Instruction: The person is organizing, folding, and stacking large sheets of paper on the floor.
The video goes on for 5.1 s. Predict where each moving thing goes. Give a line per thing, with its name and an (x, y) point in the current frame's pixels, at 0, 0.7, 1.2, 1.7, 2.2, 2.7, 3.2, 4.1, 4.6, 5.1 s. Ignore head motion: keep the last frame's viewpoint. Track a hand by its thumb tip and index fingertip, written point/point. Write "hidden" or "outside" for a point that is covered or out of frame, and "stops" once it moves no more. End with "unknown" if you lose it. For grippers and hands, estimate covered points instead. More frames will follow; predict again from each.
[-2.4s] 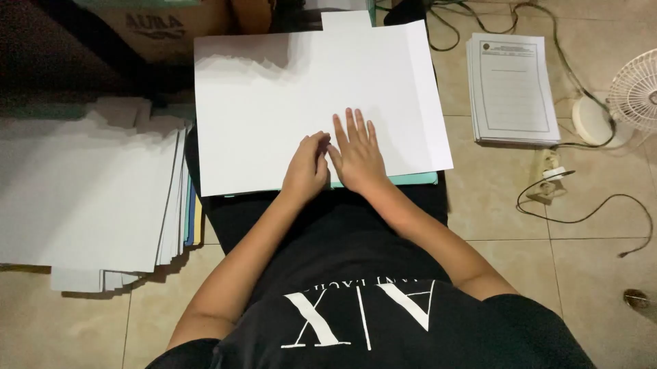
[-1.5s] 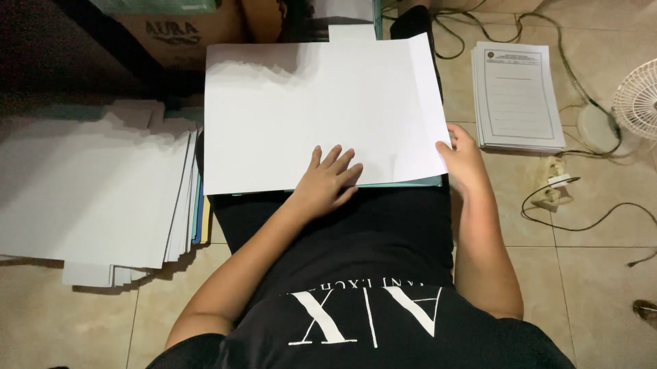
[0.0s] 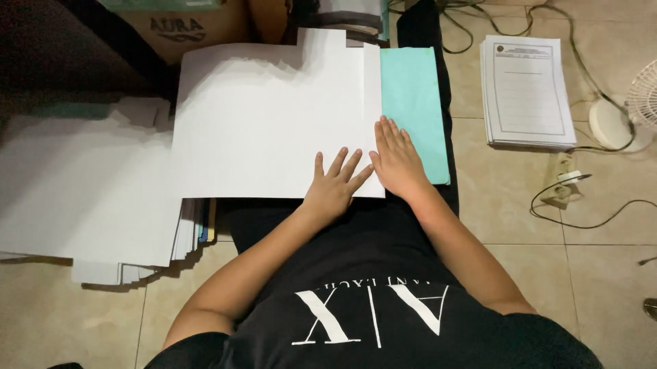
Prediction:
white paper folder with printed cover: (279, 121) (279, 126) (281, 126) (278, 127) (293, 125) (385, 133) (352, 124) stops
left hand: (347, 195)/(370, 165) (351, 204)/(370, 167) (349, 201)/(372, 168) (345, 206)/(368, 169) (358, 187)/(388, 173) (326, 172)/(320, 178) (275, 106)/(263, 85) (341, 111)/(334, 89) (291, 96)/(269, 79) (309, 102)/(297, 78)
right hand: (372, 152)/(378, 125) (371, 134)/(376, 108) (370, 107)/(377, 84) (367, 80)/(374, 56) (450, 119)/(437, 106) (486, 115)/(479, 117) (399, 130)/(420, 107) (344, 105)/(348, 79) (407, 121)/(421, 100) (370, 89)/(372, 64)

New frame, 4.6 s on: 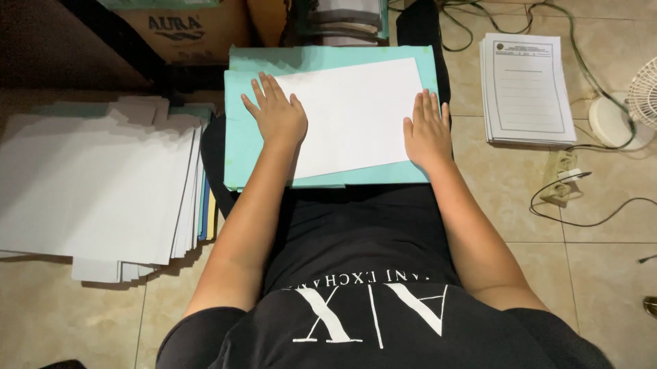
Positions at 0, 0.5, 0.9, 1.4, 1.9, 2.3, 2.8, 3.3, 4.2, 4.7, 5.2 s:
left hand: (292, 96)/(270, 79) (310, 101)/(298, 78) (293, 96)/(270, 75) (288, 97)/(276, 74) (336, 102)/(333, 78) (294, 92)/(278, 70) (285, 100)/(270, 77) (317, 107)/(298, 84) (303, 107)/(290, 85) (296, 103)/(285, 83) (318, 108)/(312, 84)
right hand: (407, 118)/(420, 98) (369, 87)/(371, 63) (391, 106)/(403, 81) (403, 87)/(410, 63) (355, 93)/(352, 68) (404, 84)/(415, 62) (386, 86)/(401, 60) (379, 106)/(396, 79) (382, 110)/(398, 86) (393, 94)/(410, 72) (371, 91)/(386, 67)

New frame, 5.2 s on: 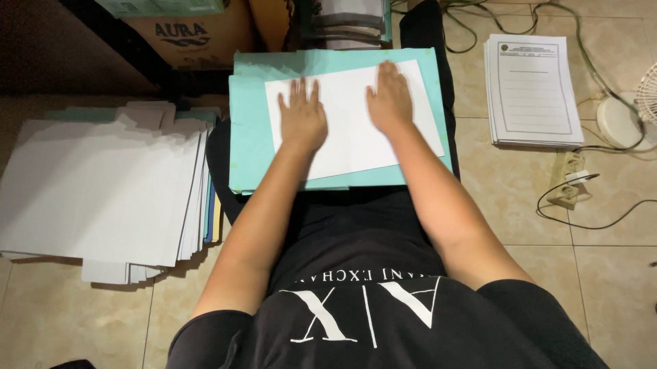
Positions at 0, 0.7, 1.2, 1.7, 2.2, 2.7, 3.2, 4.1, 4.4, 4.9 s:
white paper folder with printed cover: (353, 120) (351, 120) (353, 121) (351, 117) (350, 121) (388, 132) (444, 91) (577, 103) (538, 95) (540, 96)
left hand: (317, 105)/(311, 81) (295, 106)/(283, 83) (322, 106)/(320, 86) (304, 152)/(290, 128) (312, 152)/(295, 129) (363, 161)/(340, 131) (359, 123)/(375, 132) (403, 129)/(411, 122) (405, 129)/(412, 125) (403, 132)/(410, 128)
right hand: (371, 87)/(386, 62) (390, 84)/(406, 62) (362, 88)/(374, 63) (418, 155)/(429, 130) (338, 105)/(346, 83) (460, 137)/(462, 139) (464, 151)/(444, 148) (550, 143)/(566, 141) (533, 139)/(537, 139) (548, 138)/(536, 145)

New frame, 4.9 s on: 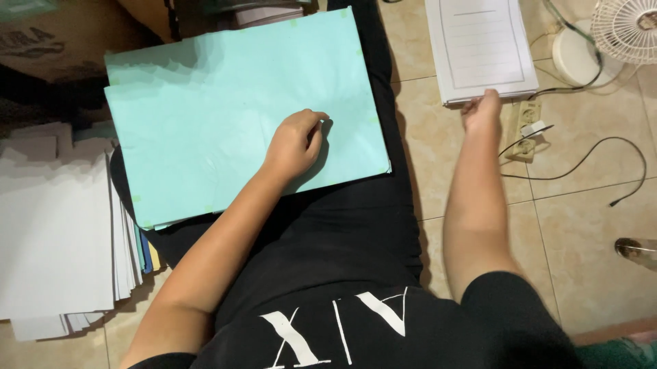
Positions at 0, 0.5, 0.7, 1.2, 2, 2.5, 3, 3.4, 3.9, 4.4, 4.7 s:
white paper folder with printed cover: (483, 39) (467, 29) stops
bundle of white tabbed sheets: (43, 236) (43, 236) (43, 236) (43, 236) (21, 230) (11, 236) outside outside (123, 227) (184, 167) (203, 149)
left hand: (316, 125)/(325, 118) (316, 140)/(316, 115) (269, 152)/(267, 126) (115, 195)/(89, 193) (123, 192)/(101, 180) (97, 206)/(87, 198) outside outside (64, 95)/(88, 126) (234, 126)/(243, 138) (77, 196)/(96, 205)
right hand: (494, 87)/(484, 95) (333, 125)/(333, 119) (271, 162)/(269, 152) (201, 173)/(197, 166) (201, 173)/(199, 167) (201, 177)/(198, 172) (173, 260)/(137, 245) (175, 351)/(80, 284) (262, 296)/(188, 188) (300, 174)/(311, 125) (307, 167)/(312, 124)

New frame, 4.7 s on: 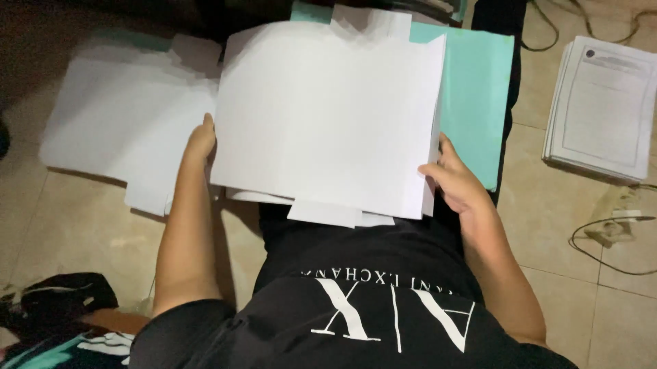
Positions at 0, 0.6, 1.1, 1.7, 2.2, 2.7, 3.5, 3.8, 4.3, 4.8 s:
bundle of white tabbed sheets: (326, 119) (332, 118) (329, 112) (375, 103) (378, 101) (383, 98) stops
left hand: (205, 115)/(208, 129) (216, 110)/(216, 134) (221, 116)/(206, 112) (260, 104)/(257, 89) (272, 113)/(257, 82) (384, 212)/(398, 152) (382, 158)/(384, 164) (395, 178)/(396, 130) (384, 162)/(392, 132) (381, 162)/(392, 133)
right hand: (423, 170)/(438, 135) (425, 163)/(436, 136) (433, 142)/(443, 138) (492, 145)/(493, 140) (492, 151)/(512, 135) (402, 218)/(407, 171) (422, 188)/(422, 174) (406, 157)/(410, 147) (389, 151)/(397, 121) (391, 148)/(400, 117)

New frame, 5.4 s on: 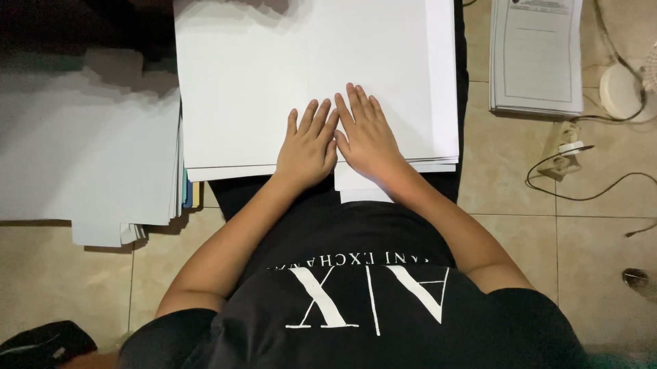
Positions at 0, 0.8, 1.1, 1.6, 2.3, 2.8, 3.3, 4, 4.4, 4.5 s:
white tabbed folder sheet: (315, 76) (316, 76) (319, 72) (321, 77) (322, 72) (322, 75) (323, 73) (254, 93) (267, 93) (280, 90)
left hand: (334, 142)/(336, 110) (332, 143)/(339, 108) (331, 141)/(335, 109) (335, 142)/(339, 113) (350, 157)/(355, 127) (355, 166)/(352, 128) (341, 148)/(350, 133) (341, 158)/(357, 131) (346, 163)/(371, 147) (351, 173)/(376, 159)
right hand: (336, 132)/(336, 96) (360, 127)/(370, 93) (349, 133)/(353, 98) (353, 132)/(363, 97) (381, 120)/(399, 92) (373, 121)/(391, 92) (436, 121)/(445, 105) (367, 165)/(377, 144) (376, 112)/(379, 85) (382, 132)/(386, 106)

